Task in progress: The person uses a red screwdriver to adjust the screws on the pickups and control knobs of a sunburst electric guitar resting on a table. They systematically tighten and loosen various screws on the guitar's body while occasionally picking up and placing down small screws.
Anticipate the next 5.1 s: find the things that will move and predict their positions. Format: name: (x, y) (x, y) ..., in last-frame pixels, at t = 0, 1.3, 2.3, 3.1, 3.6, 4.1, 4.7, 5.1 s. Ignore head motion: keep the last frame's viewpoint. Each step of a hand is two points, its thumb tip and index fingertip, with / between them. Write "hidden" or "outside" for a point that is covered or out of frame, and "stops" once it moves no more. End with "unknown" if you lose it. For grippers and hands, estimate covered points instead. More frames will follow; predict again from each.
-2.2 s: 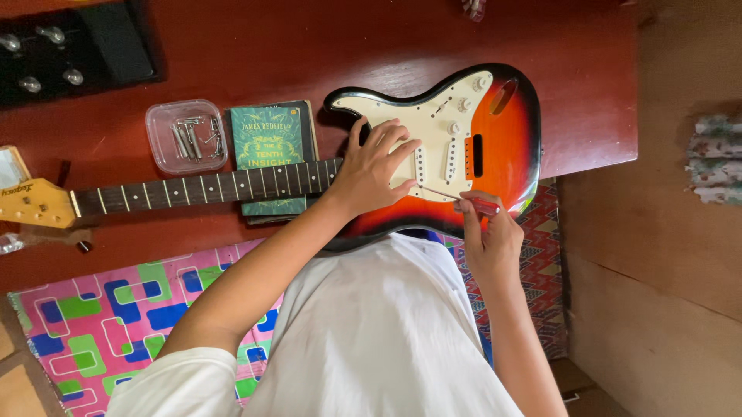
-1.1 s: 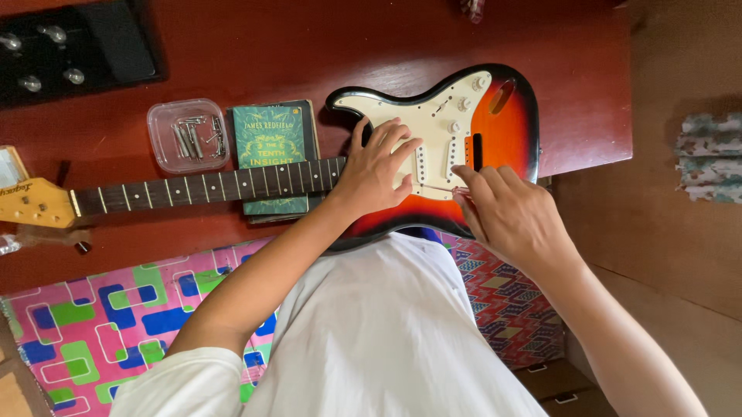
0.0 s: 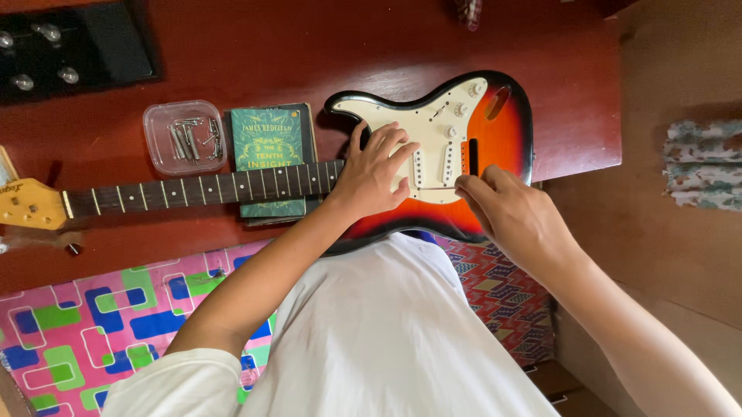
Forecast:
red-handled screwdriver: (452, 189) (480, 166) (467, 140) (457, 140) (458, 133) (452, 140) (542, 159) (537, 179)
left hand: (401, 182)/(416, 149) (417, 188)/(418, 145) (418, 187)/(414, 141) (416, 188)/(411, 141) (416, 188)/(413, 142) (415, 189)/(411, 143) (451, 183)/(456, 142) (449, 180)/(454, 139)
right hand: (465, 193)/(468, 190) (484, 171)/(482, 161) (467, 141)/(470, 135) (454, 142)/(462, 134) (473, 136)/(474, 123) (456, 148)/(459, 136) (583, 152)/(552, 156) (570, 176)/(543, 180)

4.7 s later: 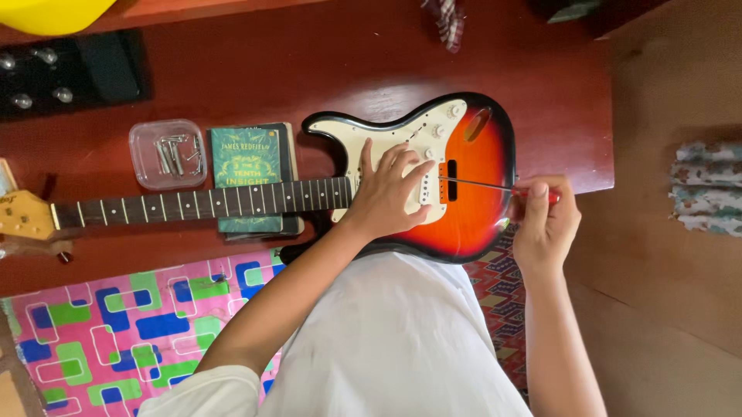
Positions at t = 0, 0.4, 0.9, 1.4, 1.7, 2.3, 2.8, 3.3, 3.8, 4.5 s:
red-handled screwdriver: (508, 189) (510, 207) (513, 199) (517, 212) (507, 210) (479, 191) (480, 192) (419, 249) (266, 345) (353, 243)
left hand: (426, 207)/(430, 166) (424, 203)/(429, 162) (427, 202)/(430, 165) (372, 198)/(372, 162) (361, 206)/(354, 177) (363, 210)/(359, 174) (355, 208)/(357, 176) (339, 287)/(339, 262) (270, 346)/(278, 348) (344, 256)/(349, 224)
right hand: (546, 185)/(520, 185) (541, 205)/(517, 207) (545, 196)/(521, 199) (525, 155)/(513, 178) (427, 196)/(427, 176) (406, 206)/(399, 169) (408, 202)/(405, 187) (410, 237)/(396, 234) (292, 304)/(283, 305) (389, 241)/(402, 208)

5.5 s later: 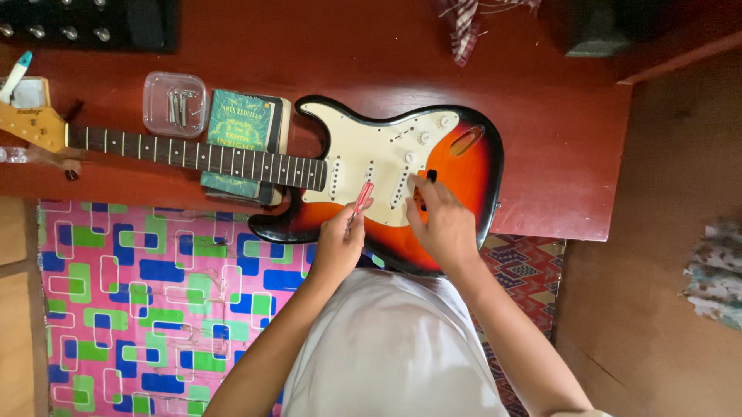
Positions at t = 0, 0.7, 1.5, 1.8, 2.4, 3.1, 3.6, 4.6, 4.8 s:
red-handled screwdriver: (358, 205) (366, 212) (455, 190) (448, 182) (438, 180) (436, 181) (429, 177) (422, 167) (419, 167)
left hand: (360, 217)/(372, 204) (364, 223)/(369, 216) (402, 208)/(411, 179) (399, 208)/(406, 173) (398, 210)/(402, 168) stops
right hand: (411, 202)/(412, 181) (396, 212)/(412, 173) (468, 192)/(469, 188) (459, 185)/(459, 181) (448, 183)/(449, 179) (442, 183)/(444, 179) (424, 182)/(434, 170) (433, 160)/(453, 163) (432, 177)/(436, 169)

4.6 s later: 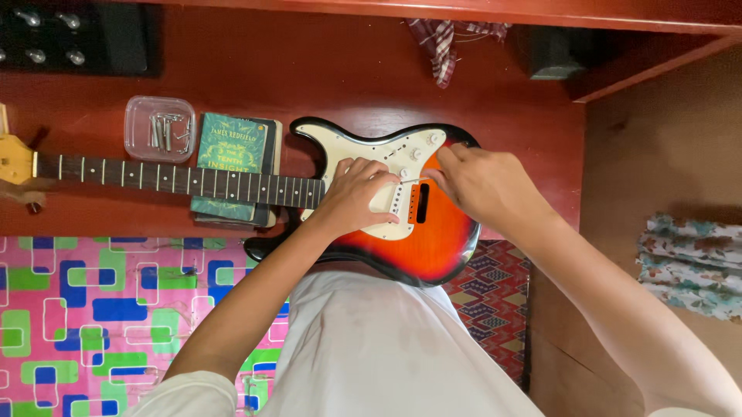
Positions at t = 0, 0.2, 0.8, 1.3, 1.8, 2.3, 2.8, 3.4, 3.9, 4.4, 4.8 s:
red-handled screwdriver: (427, 177) (425, 177) (419, 181) (436, 176) (426, 173) (429, 178) (472, 224) (456, 229) (334, 244) (226, 246) (152, 221)
left hand: (397, 222)/(396, 183) (397, 220)/(397, 182) (395, 221)/(396, 183) (394, 223)/(397, 186) (388, 224)/(395, 185) (386, 226)/(395, 183) (375, 240)/(393, 226) (359, 245)/(349, 246) (308, 252)/(310, 260) (233, 268)/(242, 262) (153, 240)/(166, 232)
right hand: (437, 170)/(454, 172) (437, 186)/(441, 178) (418, 184)/(425, 165) (456, 182)/(453, 171) (419, 174)/(439, 165) (423, 175)/(435, 180) (488, 193)/(485, 224) (441, 199)/(451, 232) (350, 220)/(333, 235) (219, 248)/(219, 238) (126, 224)/(136, 209)

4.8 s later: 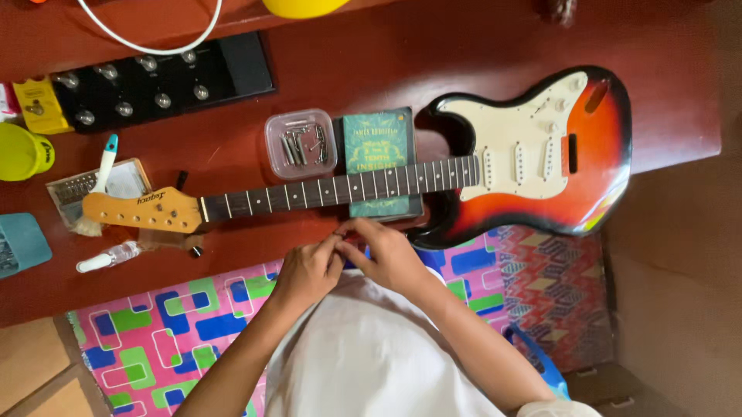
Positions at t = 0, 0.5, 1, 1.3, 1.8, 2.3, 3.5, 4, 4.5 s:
red-handled screwdriver: (341, 237) (298, 237) (286, 242) (282, 243) (283, 245) (306, 236) (500, 227) (499, 222) (527, 214)
small metal screw: hidden hidden hidden hidden hidden (316, 167) (542, 195) (522, 197) (534, 195)
left hand: (335, 255)/(341, 244) (289, 247)/(294, 238) (281, 252)/(283, 248) (278, 252)/(279, 249) (278, 255)/(282, 252) (305, 245)/(315, 244) (495, 238)/(499, 242) (495, 232)/(503, 233) (516, 226)/(515, 225)
right hand: (338, 246)/(338, 229) (327, 191)/(333, 183) (322, 156)/(334, 163) (316, 156)/(327, 163) (319, 151)/(328, 159) (318, 171)/(315, 162) (539, 200)/(538, 198) (521, 199)/(520, 192) (562, 218)/(546, 185)

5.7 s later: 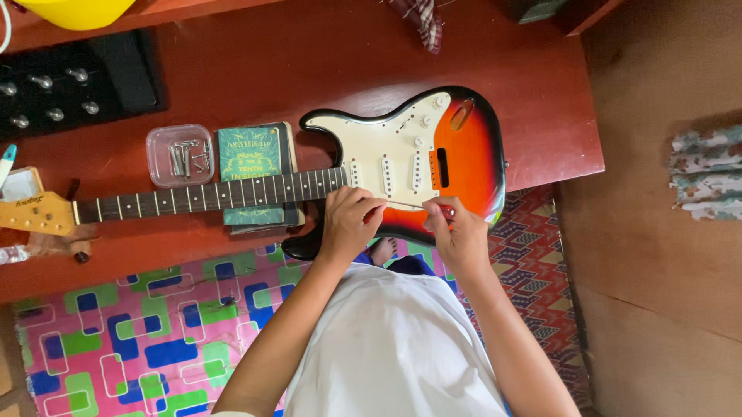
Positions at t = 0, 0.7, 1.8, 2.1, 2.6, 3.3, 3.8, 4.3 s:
red-handled screwdriver: (422, 207) (416, 212) (410, 197) (397, 196) (411, 196) (406, 201) (405, 199) (413, 193)
left hand: (382, 206)/(384, 205) (381, 206)/(384, 205) (411, 201)/(420, 191) (402, 200)/(409, 190) (414, 204)/(423, 188) (418, 205)/(420, 193) (420, 198)/(415, 189) (421, 198)/(417, 192)
right hand: (434, 206)/(428, 208) (419, 213)/(421, 209) (407, 204)/(403, 194) (397, 202)/(401, 195) (405, 203)/(408, 201) (403, 203)/(411, 196) (401, 206)/(405, 196) (415, 205)/(411, 197)

